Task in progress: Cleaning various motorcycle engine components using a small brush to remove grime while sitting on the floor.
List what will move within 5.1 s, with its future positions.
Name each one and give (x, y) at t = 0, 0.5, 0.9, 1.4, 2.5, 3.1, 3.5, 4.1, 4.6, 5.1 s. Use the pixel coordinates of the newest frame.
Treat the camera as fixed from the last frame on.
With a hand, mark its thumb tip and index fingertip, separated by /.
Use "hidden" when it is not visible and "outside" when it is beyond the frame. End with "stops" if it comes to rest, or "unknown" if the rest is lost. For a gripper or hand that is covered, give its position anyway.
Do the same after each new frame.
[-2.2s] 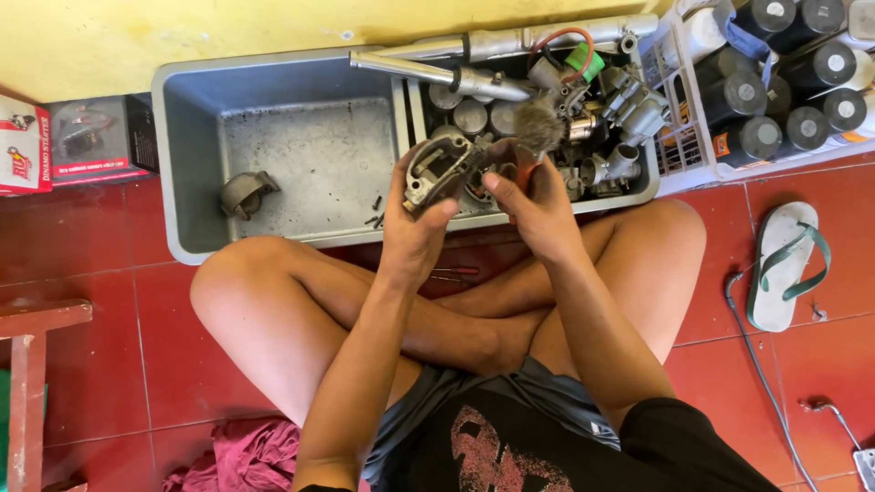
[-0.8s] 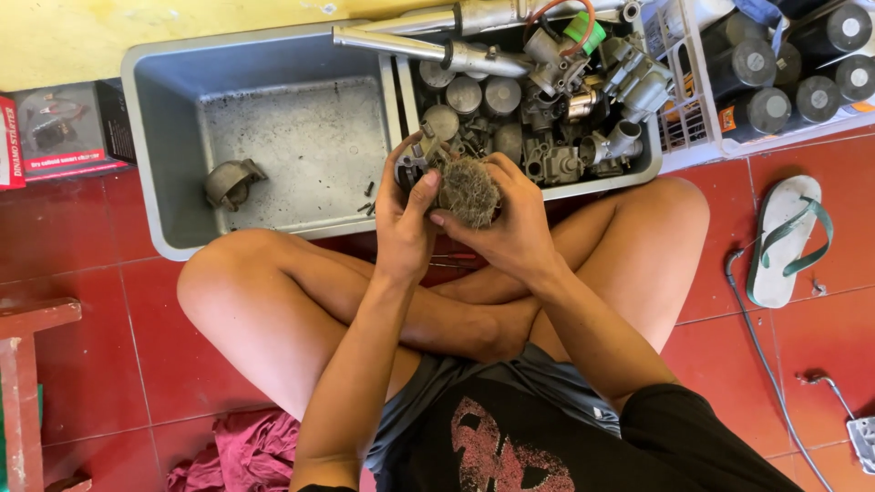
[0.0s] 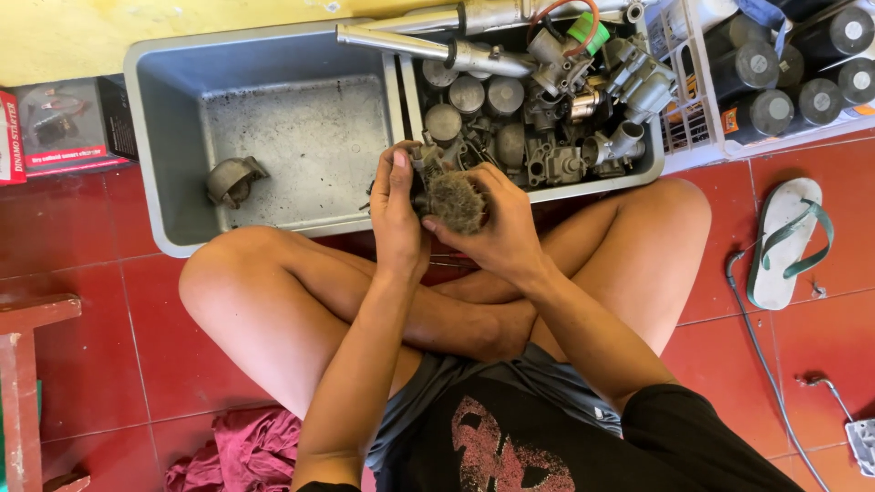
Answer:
orange-handled paintbrush: (461, 205) (452, 207) (446, 224) (542, 143) (502, 143) (473, 155) (498, 161) (430, 198) (444, 193) (533, 123)
domed metal carburetor cover: (422, 172) (418, 174) (421, 181) (419, 178) (406, 183) (410, 179) (370, 153) (381, 181) (415, 179) (403, 184)
left hand: (402, 157)/(422, 143) (392, 152)/(419, 148) (392, 148)/(432, 157) (369, 154)/(417, 130) (390, 168)/(389, 136) (399, 172)/(393, 141) (319, 158)/(335, 139) (334, 149)/(384, 136) (390, 162)/(407, 147) (364, 171)/(395, 145)
right hand: (425, 218)/(452, 190) (423, 223)/(445, 185) (467, 216)/(437, 171) (507, 152)/(499, 131) (494, 170)/(494, 133) (476, 184)/(477, 133) (496, 195)/(493, 147) (446, 218)/(426, 194) (445, 208)/(445, 176) (546, 163)/(555, 106)

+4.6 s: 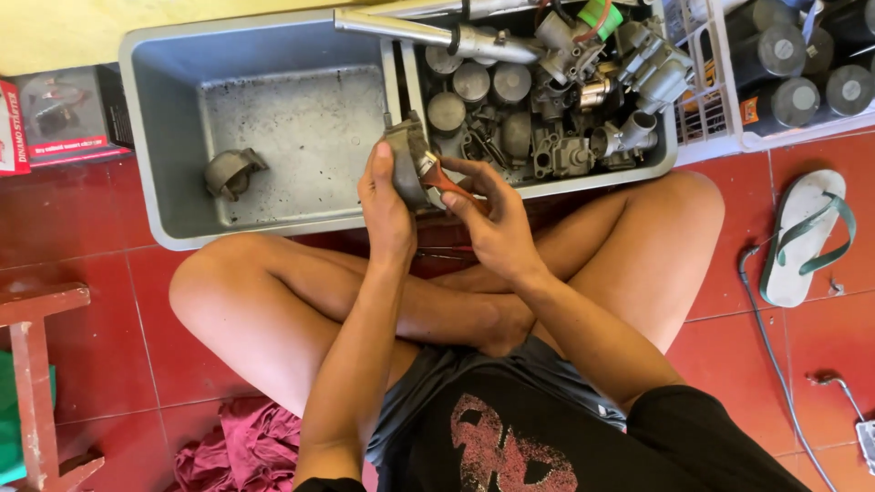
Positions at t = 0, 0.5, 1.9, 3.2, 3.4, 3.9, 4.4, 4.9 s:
orange-handled paintbrush: (440, 179) (535, 105) (459, 198) (473, 201) (475, 190) (401, 246) (357, 109) (276, 150)
domed metal carburetor cover: (410, 164) (403, 172) (407, 172) (405, 175) (405, 173) (372, 166) (331, 132) (273, 174)
grimy domed metal cover: (232, 172) (232, 172) (232, 172) (232, 172) (232, 172) (232, 172) (232, 172) (245, 187)
left hand: (384, 147)/(402, 130) (355, 157)/(389, 128) (360, 139)/(404, 141) (349, 142)/(395, 145) (366, 150)/(403, 135) (318, 142)/(365, 132) (306, 139)/(298, 116) (247, 178)/(232, 170)
right hand: (442, 195)/(441, 161) (548, 148)/(558, 86) (458, 207)/(458, 215) (462, 190)/(472, 220) (495, 155)/(458, 168) (415, 263)/(405, 264) (327, 166)/(338, 123) (262, 188)/(279, 167)

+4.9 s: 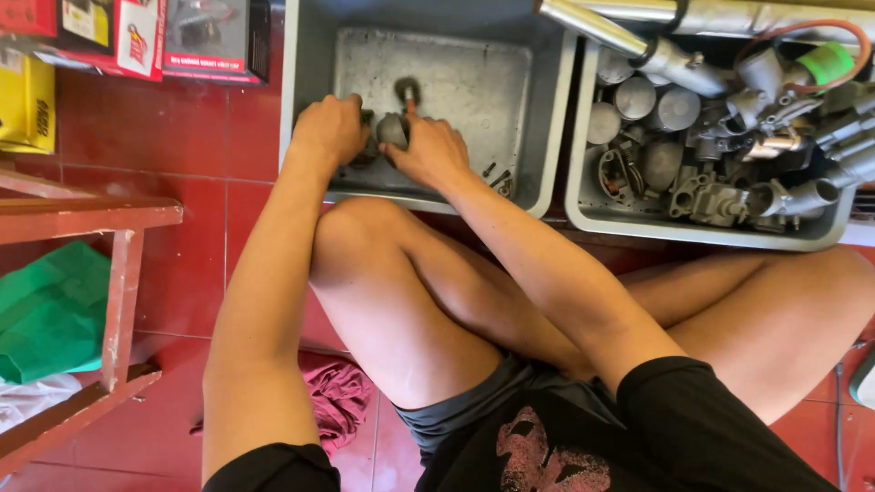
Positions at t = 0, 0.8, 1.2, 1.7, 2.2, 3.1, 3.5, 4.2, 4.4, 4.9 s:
orange-handled paintbrush: (410, 112) (403, 124) (474, 77) (865, 121) outside (751, 214) (786, 191) (733, 190) (776, 196) (752, 151)
domed metal carburetor cover: (390, 131) (382, 136) (547, 173) stops
domed metal carburetor cover with spring: (619, 174) (619, 174) (619, 174) hidden hidden (697, 127) (691, 149) (681, 170) (682, 185) (644, 166)
grimy domed metal cover: (364, 139) hidden hidden (431, 159) stops
left hand: (364, 129)/(350, 115) (346, 128)/(348, 132) (381, 115)/(360, 88) (652, 197)/(661, 175) (646, 182)/(684, 159) (622, 97)/(712, 85) (705, 185)/(649, 133) (681, 201)/(645, 120) (679, 199)/(689, 163) (652, 166)/(652, 143)
right hand: (387, 149)/(405, 130) (399, 161)/(396, 155) (469, 107)/(455, 95) (810, 155)/(823, 124) (788, 194)/(870, 135) (695, 205)/(728, 166) (753, 173)/(745, 178) (701, 179)/(694, 201) (745, 185)/(736, 189) (783, 154)/(778, 143)

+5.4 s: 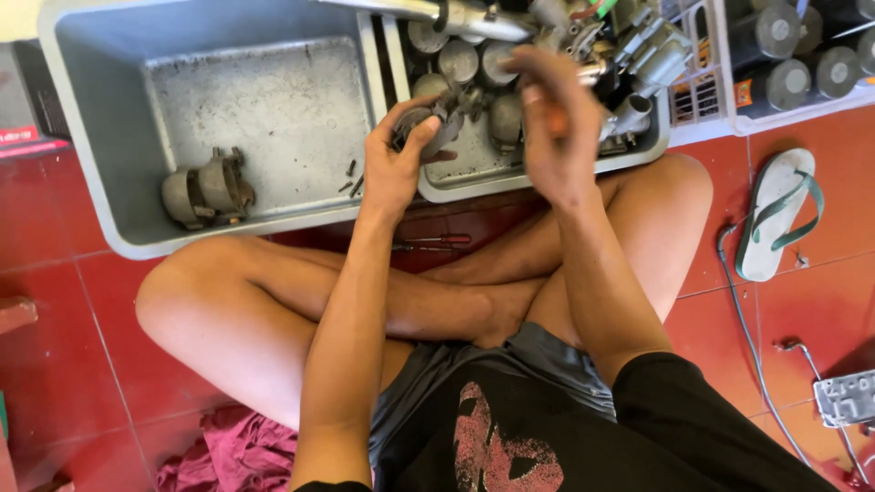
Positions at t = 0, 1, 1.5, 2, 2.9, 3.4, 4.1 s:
orange-handled paintbrush: (547, 112) (461, 170) (461, 169) (486, 153) (460, 165) (468, 162) (459, 167)
domed metal carburetor cover with spring: (429, 124) (413, 128) (412, 131) (412, 131) (417, 138) (417, 124) (416, 133)
left hand: (438, 123)/(436, 101) (389, 119)/(388, 87) (378, 113)/(407, 90) (405, 120)/(400, 91) (389, 106)/(401, 94) (420, 120)/(410, 86) (408, 123)/(402, 95)
right hand: (527, 90)/(518, 54) (414, 161)/(434, 117) (411, 167)/(435, 133) (446, 132)/(448, 132) (416, 175)/(436, 128) (416, 166)/(440, 122) (408, 172)/(437, 137)

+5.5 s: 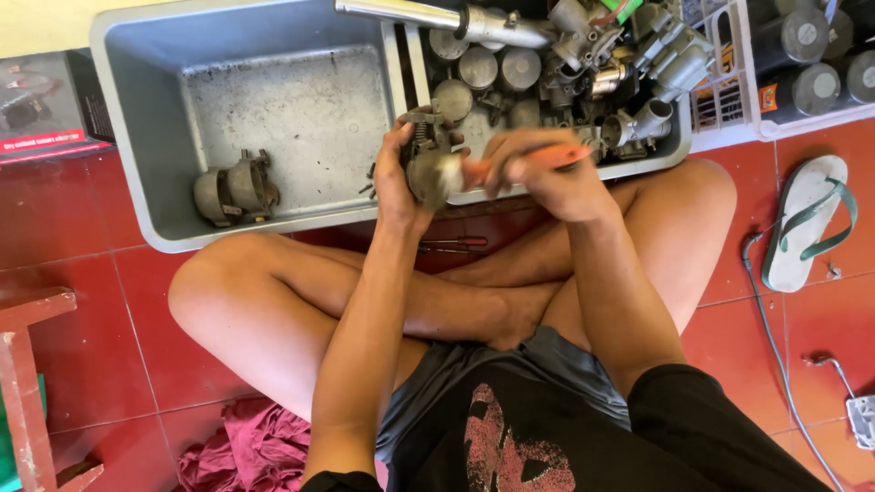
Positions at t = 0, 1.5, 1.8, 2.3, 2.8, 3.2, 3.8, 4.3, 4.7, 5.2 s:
orange-handled paintbrush: (485, 168) (479, 126) (484, 133) (470, 125) (485, 117) (476, 153) (480, 149) (482, 157) (510, 121) (561, 101)
domed metal carburetor cover with spring: (429, 159) (431, 135) (436, 134) (430, 134) (436, 137) (429, 136) (433, 140) (432, 140) (425, 139) (436, 132)
left hand: (406, 125)/(425, 107) (388, 114)/(407, 95) (406, 118)/(418, 99) (403, 115)/(419, 99) (404, 115)/(422, 100) (397, 114)/(413, 98) (401, 117)/(413, 103) (402, 115)/(420, 102) (390, 114)/(408, 101) (466, 142)/(431, 103)
right hand: (504, 171)/(491, 184) (478, 139)/(474, 135) (485, 140)/(477, 152) (468, 152)/(457, 147) (488, 135)/(471, 132) (485, 142)/(478, 171) (475, 146)/(477, 178) (483, 159)/(485, 191) (567, 98)/(504, 121) (569, 95)/(576, 82)

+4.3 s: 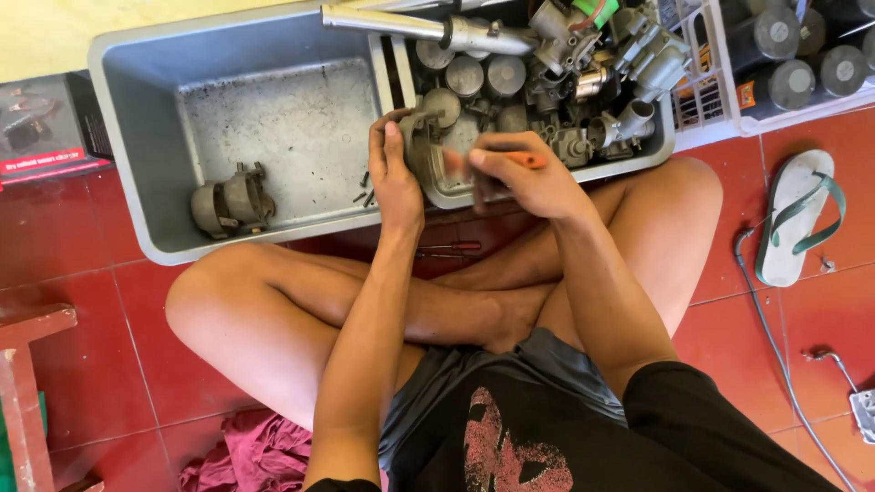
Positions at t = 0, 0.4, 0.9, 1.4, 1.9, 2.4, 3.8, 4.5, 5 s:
orange-handled paintbrush: (469, 161) (494, 126) (543, 105) (484, 155) (499, 139) (558, 107) (458, 174) (503, 126) (488, 136)
domed metal carburetor cover with spring: (421, 148) (414, 146) (425, 139) (437, 152) (456, 156) (422, 134) (422, 142) (450, 155) (447, 157)
left hand: (390, 124)/(408, 111) (379, 123)/(397, 110) (454, 148)/(418, 111) (465, 148)/(435, 121) (473, 165)/(451, 137) (397, 127)/(412, 105) (404, 132)/(440, 112) (413, 136)/(443, 116) (410, 137)/(444, 120)
right hand: (470, 163)/(474, 194) (548, 102)/(489, 126) (551, 99)/(557, 86) (471, 155)/(477, 148) (491, 134)/(493, 130) (554, 117)/(566, 96) (444, 175)/(435, 172) (493, 133)/(486, 124) (478, 148)/(475, 139)

